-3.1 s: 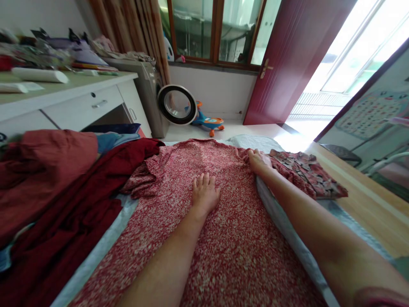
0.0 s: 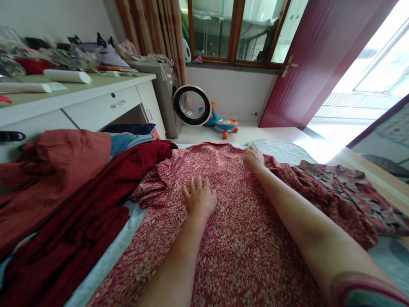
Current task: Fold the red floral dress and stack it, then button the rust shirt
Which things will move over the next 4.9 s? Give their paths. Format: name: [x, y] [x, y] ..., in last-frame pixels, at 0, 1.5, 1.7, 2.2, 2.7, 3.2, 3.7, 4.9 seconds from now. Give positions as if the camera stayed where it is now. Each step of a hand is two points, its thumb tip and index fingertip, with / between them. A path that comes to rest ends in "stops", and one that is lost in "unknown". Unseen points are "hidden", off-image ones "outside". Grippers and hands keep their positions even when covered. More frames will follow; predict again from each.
red floral dress: [217, 213] [215, 217] [216, 221] [213, 222] [215, 226] [212, 230] stops
left hand: [213, 189]/[207, 180] [213, 190]/[208, 180] [213, 190]/[207, 180] [206, 188]/[207, 179] [206, 186]/[207, 179] [207, 194]/[201, 182] [170, 195]/[170, 178] [160, 168]/[157, 161]
right hand: [246, 155]/[245, 154] [231, 166]/[233, 159] [221, 183]/[216, 175] [219, 189]/[216, 183] [214, 192]/[210, 184] stops

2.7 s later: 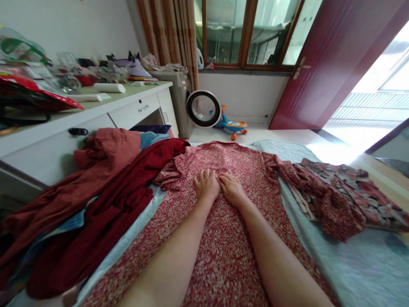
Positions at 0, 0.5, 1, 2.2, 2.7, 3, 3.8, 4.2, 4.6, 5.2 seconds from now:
red floral dress: [220, 211] [217, 214] [214, 214] [215, 212] [214, 207] [214, 205] [216, 202] [218, 199] stops
left hand: [214, 177]/[215, 172] [214, 183]/[210, 174] [184, 182]/[184, 168] [177, 160]/[175, 154] [186, 161]/[188, 163] [191, 156]/[191, 156] [211, 157]/[208, 152] [211, 153]/[211, 149] [213, 151]/[210, 148] [218, 155]/[215, 154]

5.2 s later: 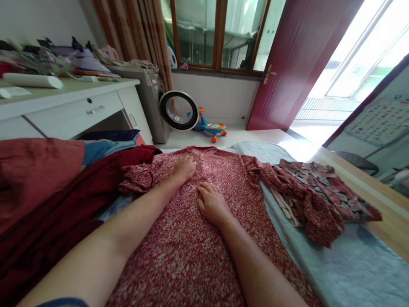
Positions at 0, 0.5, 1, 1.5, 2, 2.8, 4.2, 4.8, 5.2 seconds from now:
red floral dress: [197, 213] [197, 220] [198, 227] [197, 231] [193, 235] [190, 242] [192, 243] [193, 241] [194, 240]
left hand: [195, 162]/[193, 161] [182, 169]/[183, 165] [171, 183]/[172, 176] [183, 205]/[179, 191] [142, 212]/[140, 198] [123, 226]/[123, 221] [195, 212]/[196, 196] [223, 217]/[215, 199] [222, 217]/[215, 199]
right hand: [198, 199]/[195, 189] [198, 199]/[195, 189] [199, 199]/[196, 189] [198, 199]/[196, 189] [199, 198]/[196, 189] [199, 198]/[196, 189] [217, 182]/[215, 180] [231, 181]/[232, 181] [247, 192]/[248, 190]

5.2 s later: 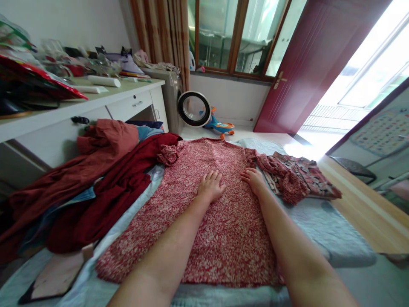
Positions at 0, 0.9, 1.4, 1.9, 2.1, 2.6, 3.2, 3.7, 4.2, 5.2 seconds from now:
left hand: [225, 184]/[221, 174] [225, 184]/[220, 174] [225, 185]/[221, 174] [225, 185]/[221, 174] [225, 184]/[221, 174] [225, 185]/[221, 174] [217, 206]/[219, 199] [201, 238]/[205, 226] [192, 245]/[196, 223] [161, 235]/[162, 215]
right hand: [245, 171]/[246, 170] [254, 180]/[254, 181] [257, 178]/[255, 176] [238, 185]/[236, 180] [233, 192]/[234, 182] [229, 211]/[228, 198] [238, 211]/[239, 200] [232, 222]/[230, 215] [230, 240]/[228, 226] [221, 254]/[217, 236]

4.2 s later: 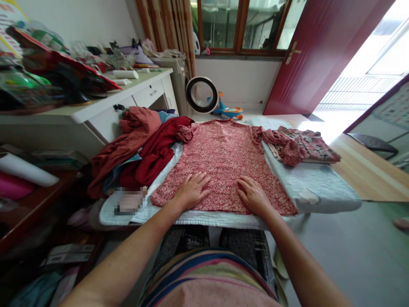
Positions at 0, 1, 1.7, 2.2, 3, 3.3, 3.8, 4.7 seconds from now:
left hand: [210, 192]/[211, 180] [187, 187]/[186, 175] [196, 185]/[195, 174] [237, 200]/[236, 185] unknown
right hand: [238, 190]/[236, 182] [231, 197]/[228, 187] [240, 200]/[238, 190] [247, 186]/[249, 176] [257, 185]/[255, 178] [257, 193]/[253, 185] [249, 205]/[245, 208] [248, 210]/[245, 214]

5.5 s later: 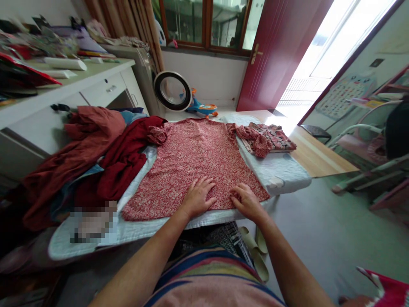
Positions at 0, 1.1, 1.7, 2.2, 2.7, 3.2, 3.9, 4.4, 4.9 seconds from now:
left hand: [216, 199]/[216, 185] [210, 185]/[209, 173] [174, 165]/[168, 162] [174, 164]/[166, 156] [198, 169]/[194, 160] [203, 169]/[201, 160] [209, 165]/[207, 157] [204, 161]/[202, 153] [204, 160]/[200, 152]
right hand: [233, 198]/[231, 198] [221, 169]/[221, 162] [212, 171]/[212, 164] [212, 171]/[213, 164] [214, 166]/[215, 160] [223, 164]/[224, 157] [220, 161]/[220, 159] [213, 158]/[214, 151] [208, 147]/[209, 143]

